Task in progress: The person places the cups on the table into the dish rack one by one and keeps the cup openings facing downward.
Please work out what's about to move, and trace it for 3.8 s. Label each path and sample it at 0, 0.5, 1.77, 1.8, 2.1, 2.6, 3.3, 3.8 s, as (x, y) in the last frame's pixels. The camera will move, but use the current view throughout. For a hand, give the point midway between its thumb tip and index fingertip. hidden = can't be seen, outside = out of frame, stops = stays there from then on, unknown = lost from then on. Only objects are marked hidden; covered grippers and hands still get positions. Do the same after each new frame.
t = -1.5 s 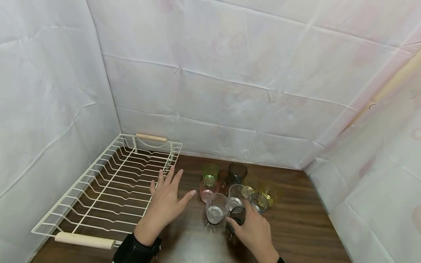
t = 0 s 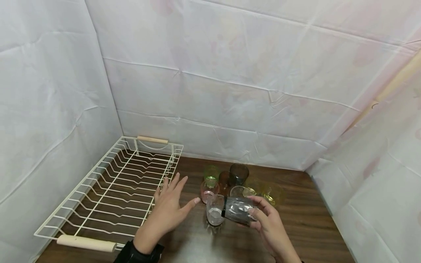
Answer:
smoky gray glass cup: (239, 210) (241, 196) (236, 195) (236, 195) (233, 196) (228, 197) (223, 197) (186, 175)
left hand: (191, 189) (191, 189) (197, 190) (198, 190) (216, 193) (229, 190) (223, 190) (192, 172)
right hand: (246, 204) (248, 192) (244, 192) (244, 192) (241, 192) (235, 194) (231, 194) (233, 199)

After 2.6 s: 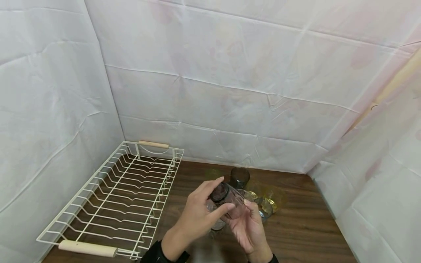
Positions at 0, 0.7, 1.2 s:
smoky gray glass cup: (228, 200) (223, 200) (186, 179)
left hand: (229, 193) (223, 193) (192, 175)

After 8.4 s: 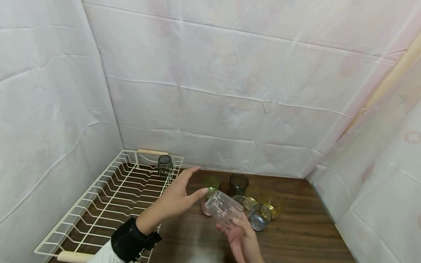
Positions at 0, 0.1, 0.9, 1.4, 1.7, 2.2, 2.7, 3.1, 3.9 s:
clear faceted glass cup: (224, 208) (225, 207) (225, 206) (224, 206) (224, 207) (223, 208) (222, 206) (222, 207) (194, 187)
left hand: (203, 179) (208, 183) (222, 196) (226, 203) (226, 204) (225, 204) (223, 201) (224, 200) (195, 180)

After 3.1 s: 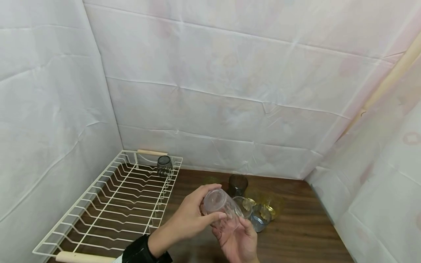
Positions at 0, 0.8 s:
clear faceted glass cup: (221, 207) (194, 187)
left hand: (223, 201) (195, 181)

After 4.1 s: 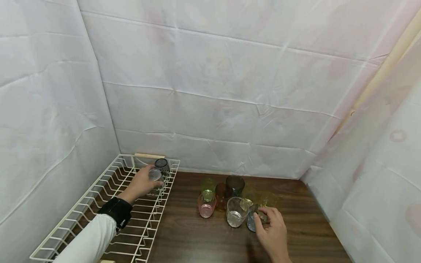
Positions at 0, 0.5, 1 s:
right hand: (257, 214) (256, 215) (242, 209)

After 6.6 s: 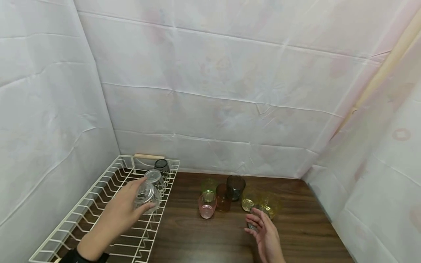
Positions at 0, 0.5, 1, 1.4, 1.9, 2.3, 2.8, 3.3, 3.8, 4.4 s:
clear rounded glass cup: (147, 197) (140, 207) (143, 204) stops
left hand: (149, 192) (142, 202) (141, 198) (144, 195) (145, 195) (145, 194) (138, 187) (131, 183) (136, 185) (146, 192)
right hand: (256, 211) (261, 214) (260, 215) (257, 216) (257, 215) (269, 211) (267, 206) (258, 213) stops

